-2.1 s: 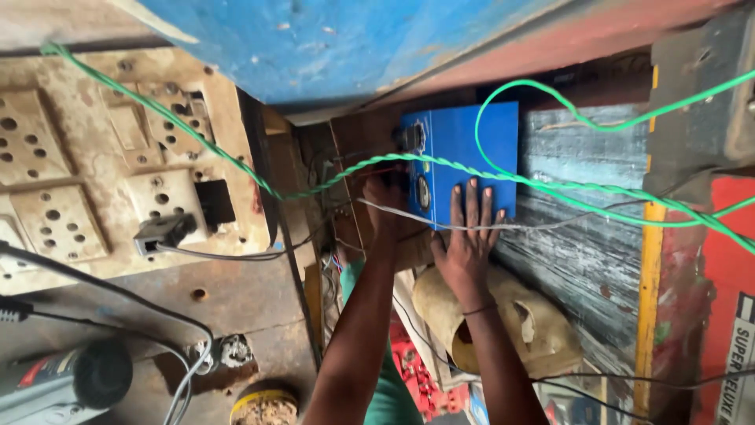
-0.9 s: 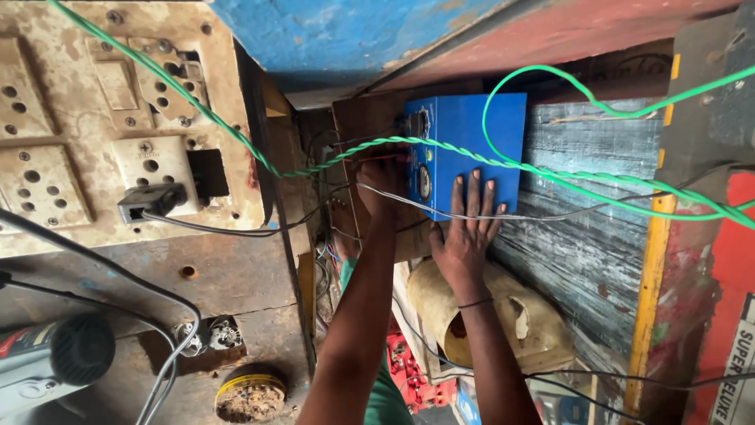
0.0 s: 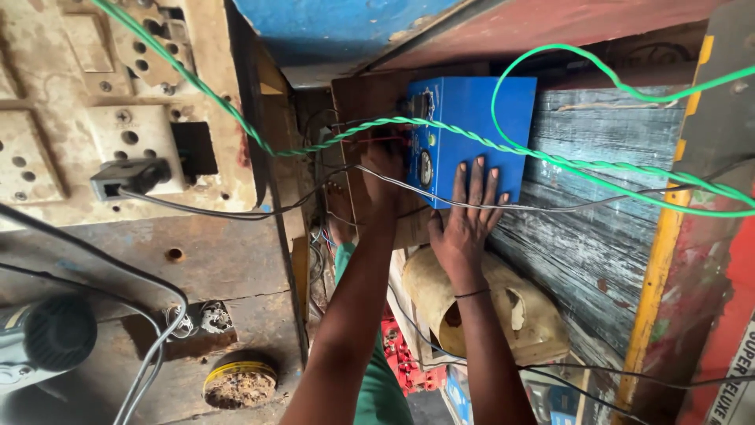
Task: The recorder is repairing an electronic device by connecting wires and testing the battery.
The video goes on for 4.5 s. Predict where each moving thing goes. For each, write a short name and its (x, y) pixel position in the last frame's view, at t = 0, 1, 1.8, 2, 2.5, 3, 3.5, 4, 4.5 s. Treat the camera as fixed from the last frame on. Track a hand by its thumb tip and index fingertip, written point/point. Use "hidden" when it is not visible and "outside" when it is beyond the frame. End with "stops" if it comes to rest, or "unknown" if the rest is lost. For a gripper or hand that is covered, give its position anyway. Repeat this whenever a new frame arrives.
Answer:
blue cable with red and blue leads: (368, 141) (368, 141) (368, 141) (368, 141) (367, 146) (347, 158) (339, 131) stops
left hand: (399, 137)/(397, 133) (399, 140)/(394, 144) (400, 136)/(393, 132) (399, 142)/(396, 133) (392, 144)/(386, 134) (356, 159)/(345, 145) (388, 132)/(382, 123) (398, 141)/(382, 131) (404, 143)/(397, 132)

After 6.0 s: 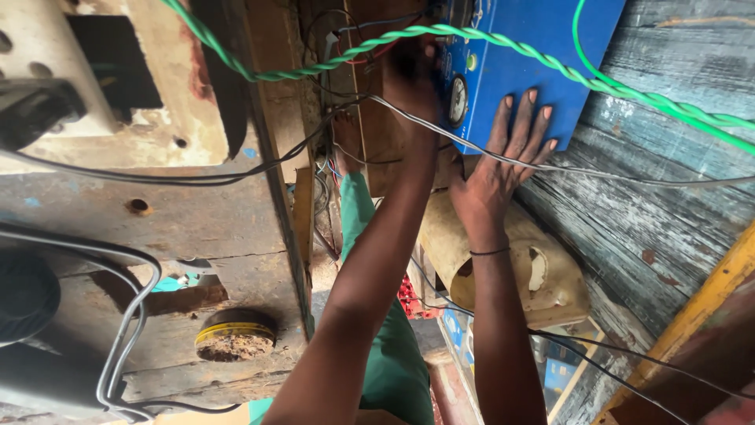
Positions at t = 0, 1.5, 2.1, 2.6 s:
blue cable with red and blue leads: (342, 50) (342, 50) (342, 50) (322, 17)
left hand: (429, 51)/(412, 41) (435, 14)/(431, 14) (395, 32)/(392, 30) (325, 59)/(326, 57)

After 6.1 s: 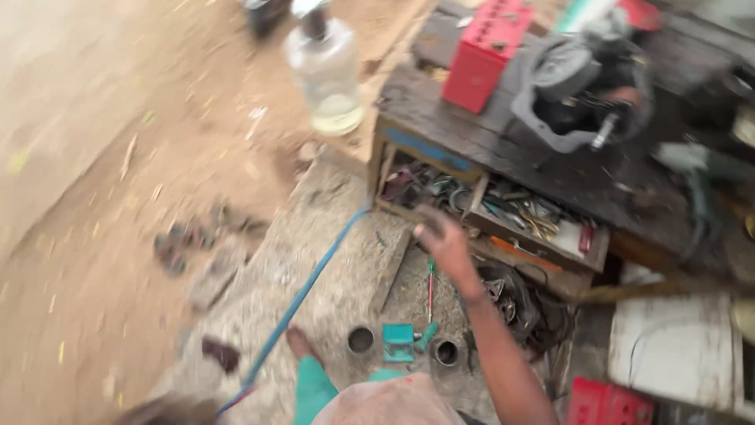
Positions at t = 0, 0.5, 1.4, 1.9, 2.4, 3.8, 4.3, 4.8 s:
blue cable with red and blue leads: (289, 313) (323, 214) (381, 131) (403, 101) (463, 57) (476, 22) (473, 47) (470, 52)
grey metal casing holding starter motor parts: (584, 89) (584, 89) (575, 99) (608, 104) (619, 90) stops
metal battery terminal clamp: hidden (506, 17) (506, 17) (506, 17) (506, 17) (506, 17) (518, 16) (523, 18)
left hand: (253, 386)/(268, 381) (326, 221)/(331, 225) unknown
right hand: (415, 235)/(422, 214) (320, 212)/(328, 203) (584, 156)/(583, 148) (654, 165)/(643, 158) (500, 83)/(506, 83) (492, 35)/(490, 37) (507, 23)/(518, 7) (511, 23)/(516, 12)

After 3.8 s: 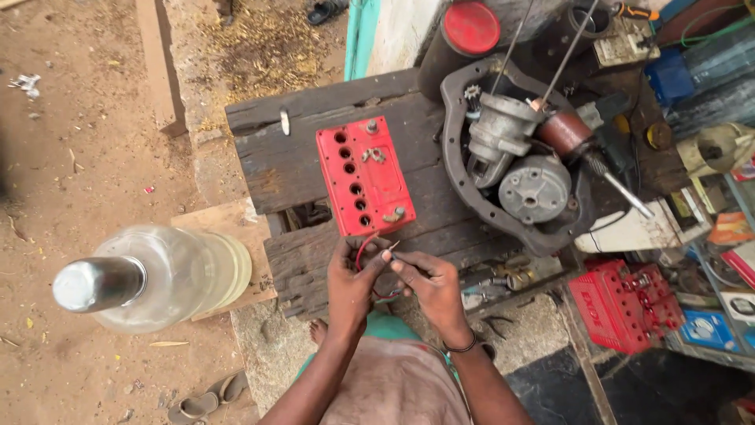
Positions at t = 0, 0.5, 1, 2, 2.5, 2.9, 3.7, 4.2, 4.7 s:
blue cable with red and blue leads: (368, 262) (380, 279) (375, 277) (383, 261) (387, 242) (388, 239) (370, 273) (339, 232) (346, 202)
metal battery terminal clamp: (393, 216) (401, 207) (407, 206) (420, 203) (404, 208) (396, 209) (390, 215) (391, 217) (393, 222)
left hand: (387, 255)/(375, 247) (379, 230)/(363, 232) (368, 228)/(356, 234) (386, 216)/(378, 215) (384, 211)/(375, 211) (385, 213)/(377, 211) (359, 235)/(355, 235) (347, 169)/(345, 168) (352, 118)/(349, 114)
right hand: (399, 265)/(392, 256) (397, 227)/(394, 202) (398, 219)/(396, 207) (424, 217)/(422, 205) (409, 215)/(408, 198) (398, 211)/(400, 198) (385, 209)/(398, 206) (388, 210)/(404, 205) (405, 175)/(413, 163)

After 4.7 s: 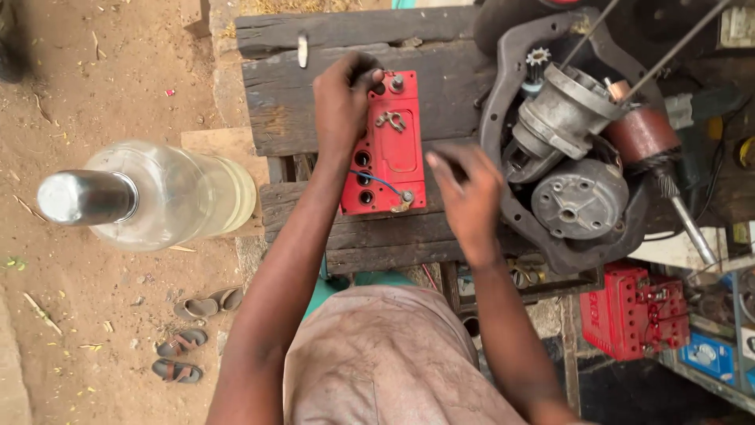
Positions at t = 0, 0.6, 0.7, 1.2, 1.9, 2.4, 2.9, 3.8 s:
metal battery terminal clamp: (390, 120) (407, 87) (398, 79) (395, 74) (400, 78) (398, 62) (402, 78) (386, 82)
left hand: (380, 72)/(378, 66) (386, 77)/(378, 77) (387, 76)/(381, 78) (381, 80)/(381, 83) (386, 78)/(380, 77) (380, 47)/(376, 41) (396, 62)/(391, 63) (377, 50)/(370, 55)
right hand: (428, 159)/(441, 145) (411, 99)/(417, 91) (401, 88)/(408, 80) (390, 77)/(400, 72) (391, 83)/(400, 74) (397, 81)/(408, 71) (399, 82)/(402, 76) (432, 78)/(428, 93)

